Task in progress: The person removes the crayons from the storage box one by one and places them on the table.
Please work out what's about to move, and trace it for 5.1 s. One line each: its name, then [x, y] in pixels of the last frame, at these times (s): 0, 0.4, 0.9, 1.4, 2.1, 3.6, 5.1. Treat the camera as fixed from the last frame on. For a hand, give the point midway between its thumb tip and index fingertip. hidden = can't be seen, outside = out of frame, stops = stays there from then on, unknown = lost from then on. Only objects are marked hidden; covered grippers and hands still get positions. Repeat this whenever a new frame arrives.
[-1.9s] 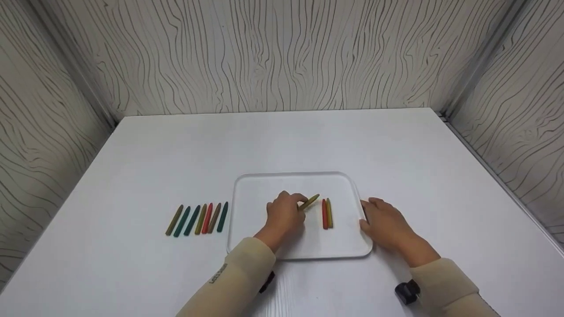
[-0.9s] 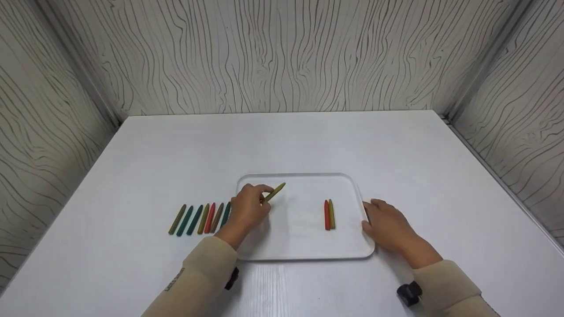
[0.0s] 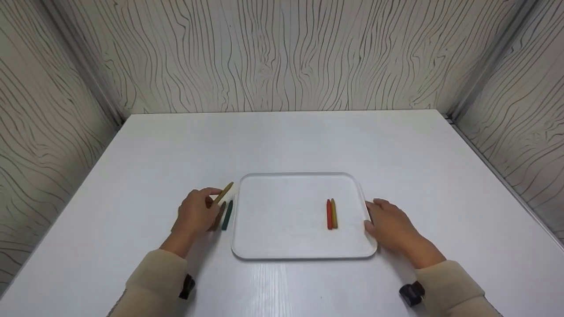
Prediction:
yellow crayon: [223, 194] [200, 196] [178, 204] [172, 210] [173, 217] hidden [173, 217]
left hand: [227, 206] [203, 209] [181, 217] [176, 224] [173, 228] [212, 202] [308, 205]

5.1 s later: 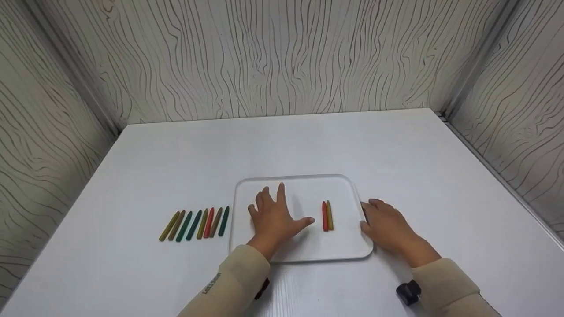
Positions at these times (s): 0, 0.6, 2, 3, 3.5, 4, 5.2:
red crayon: [325, 217] [325, 217] [318, 210] [294, 201] [255, 198] [221, 201] [159, 223]
left hand: [303, 208] [325, 224] [321, 221] [298, 212] [260, 210] [225, 213] [164, 235]

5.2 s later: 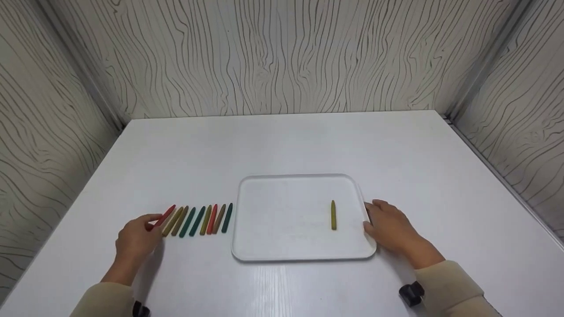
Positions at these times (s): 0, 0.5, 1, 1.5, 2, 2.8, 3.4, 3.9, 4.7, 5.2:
left hand: [167, 230] [166, 236] [162, 230] [173, 218] [200, 206] [269, 201] unknown

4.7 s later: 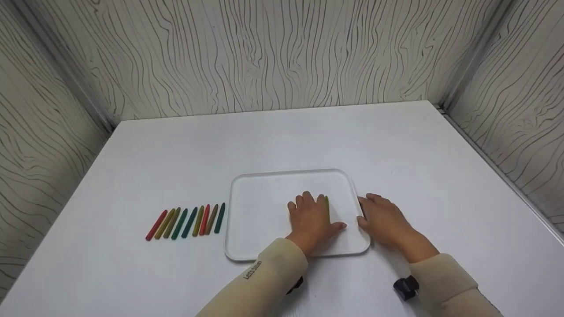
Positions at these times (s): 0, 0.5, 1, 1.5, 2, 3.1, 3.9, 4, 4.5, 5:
yellow crayon: [327, 210] [327, 209] [326, 206] [305, 193] [266, 189] [173, 201] [144, 216] [143, 217] [146, 222] [147, 224]
left hand: [340, 224] [333, 220] [330, 215] [311, 202] [273, 198] [181, 210] [151, 227] [151, 228] [152, 232] [151, 233]

